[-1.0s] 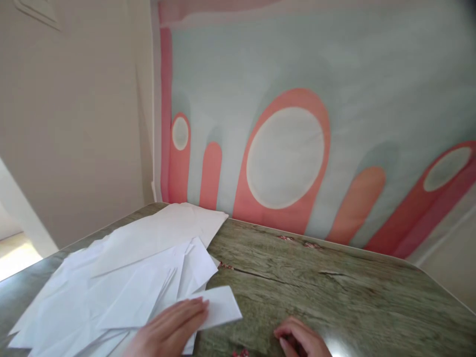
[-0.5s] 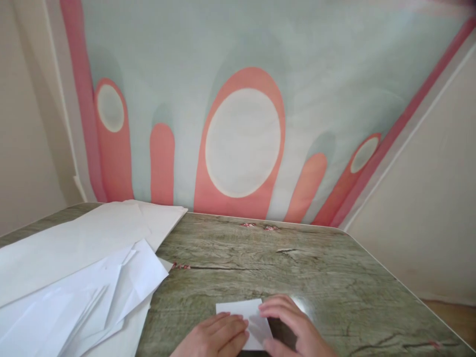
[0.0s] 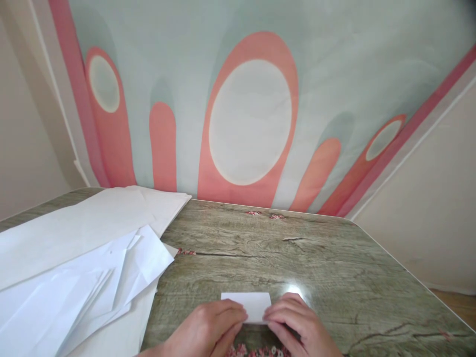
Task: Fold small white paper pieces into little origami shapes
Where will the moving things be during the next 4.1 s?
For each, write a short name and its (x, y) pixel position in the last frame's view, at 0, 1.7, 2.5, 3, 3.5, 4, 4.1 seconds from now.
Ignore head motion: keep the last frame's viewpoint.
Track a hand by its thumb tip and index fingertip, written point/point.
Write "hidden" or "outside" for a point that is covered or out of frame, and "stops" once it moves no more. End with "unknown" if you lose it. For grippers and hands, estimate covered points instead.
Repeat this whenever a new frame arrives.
small folded white paper: (247, 306) (252, 318) (253, 313) (252, 310) (252, 304) stops
left hand: (236, 328)/(253, 324) (235, 338)/(252, 342) (233, 315)/(243, 293) (234, 318)/(245, 297) (236, 337)/(263, 318) stops

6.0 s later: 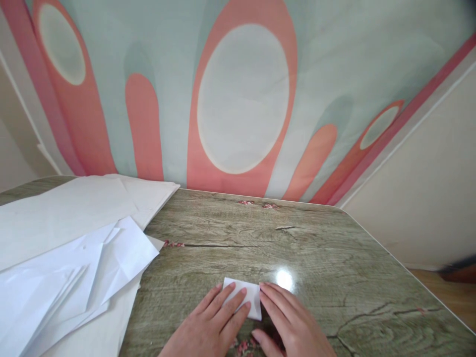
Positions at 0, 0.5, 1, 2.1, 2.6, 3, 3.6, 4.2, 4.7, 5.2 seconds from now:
left hand: (230, 337)/(253, 310) (237, 356)/(253, 311) (234, 356)/(253, 312) (224, 324)/(242, 306) (230, 332)/(244, 309) outside/(245, 311) outside/(245, 309) outside/(247, 318) (225, 343)/(225, 309) (221, 324)/(235, 313)
right hand: (261, 327)/(257, 297) (256, 329)/(259, 290) (257, 328)/(258, 293) (251, 323)/(248, 304) (249, 344)/(246, 312) (250, 355)/(244, 312) (259, 356)/(259, 317) (256, 341)/(252, 322) (259, 335)/(252, 324) (254, 337)/(249, 321)

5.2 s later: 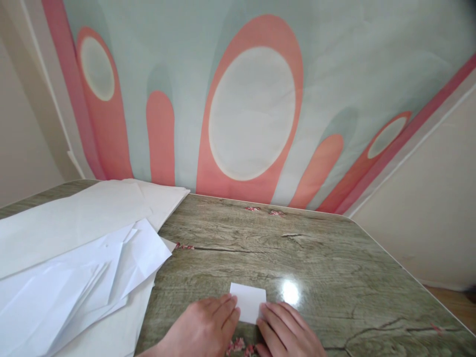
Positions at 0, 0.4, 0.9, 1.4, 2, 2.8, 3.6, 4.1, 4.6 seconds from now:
small folded white paper: (248, 302) (250, 309) (258, 318) (257, 315) (253, 316) (250, 312) stops
left hand: (229, 325)/(242, 315) (230, 323)/(248, 315) (245, 320)/(246, 297) (244, 315)/(249, 316) (240, 332)/(249, 331) (231, 323)/(244, 299) (234, 317)/(248, 304) unknown
right hand: (260, 340)/(256, 325) (268, 324)/(258, 316) unknown

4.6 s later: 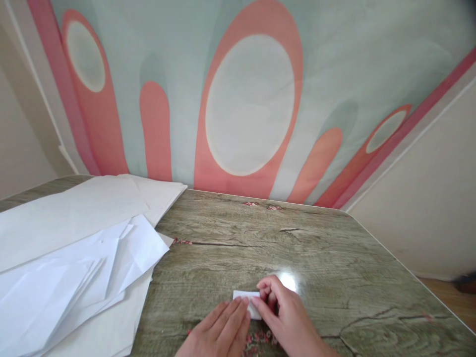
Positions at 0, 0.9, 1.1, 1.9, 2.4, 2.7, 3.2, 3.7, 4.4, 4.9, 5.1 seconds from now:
small folded white paper: (248, 302) (247, 302) (247, 302) (246, 289) (245, 287) stops
right hand: (257, 297)/(259, 296) (259, 318)/(249, 306) (259, 317)/(248, 305) (261, 301)/(245, 294) (259, 300)/(245, 293) (260, 301)/(245, 293) (260, 301)/(246, 294) (259, 303)/(244, 295) (262, 300)/(245, 293) (258, 300)/(246, 292) (257, 300)/(246, 291)

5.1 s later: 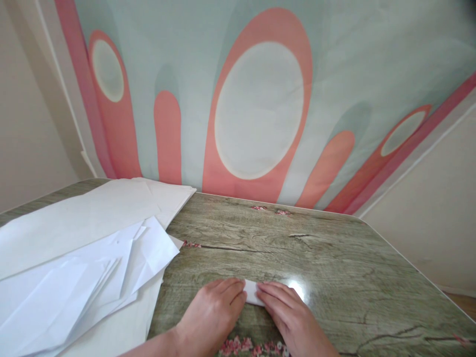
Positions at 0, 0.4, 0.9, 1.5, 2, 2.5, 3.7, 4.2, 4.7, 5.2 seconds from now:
small folded white paper: (252, 293) (253, 292) (253, 293) (256, 294) (256, 294) (256, 294) (255, 292) (255, 291) (260, 303) (262, 299)
left hand: (238, 308)/(249, 299) (240, 311)/(252, 298) (249, 319)/(254, 295) (250, 319)/(253, 295) (250, 320)/(253, 294) (246, 305)/(251, 296) (246, 299)/(252, 293) (244, 296)/(251, 296) (253, 303)/(256, 302) (255, 299)/(256, 307)
right hand: (268, 307)/(255, 297) (268, 306)/(255, 294) (270, 316)/(258, 302) (273, 309)/(263, 295) (276, 293)/(264, 288) (275, 292)/(265, 291) (268, 310)/(260, 293) (269, 300)/(259, 294) (267, 306)/(262, 311) (269, 303)/(260, 305)

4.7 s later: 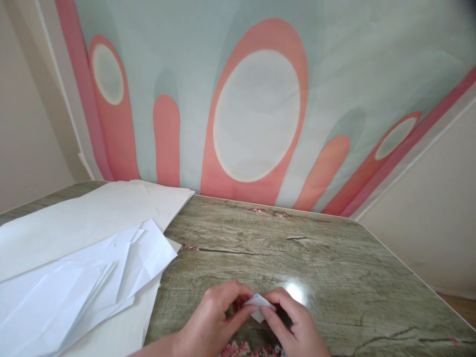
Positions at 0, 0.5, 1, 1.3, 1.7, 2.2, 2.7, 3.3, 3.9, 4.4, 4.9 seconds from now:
left hand: (251, 306)/(254, 306) (253, 302)/(254, 311) (254, 307)/(258, 315) (255, 307)/(259, 312) (254, 302)/(260, 309) (253, 305)/(261, 311) (252, 306)/(261, 313) (254, 305)/(260, 312) (256, 306)/(258, 316) (253, 303)/(258, 305) (251, 317)/(259, 328)

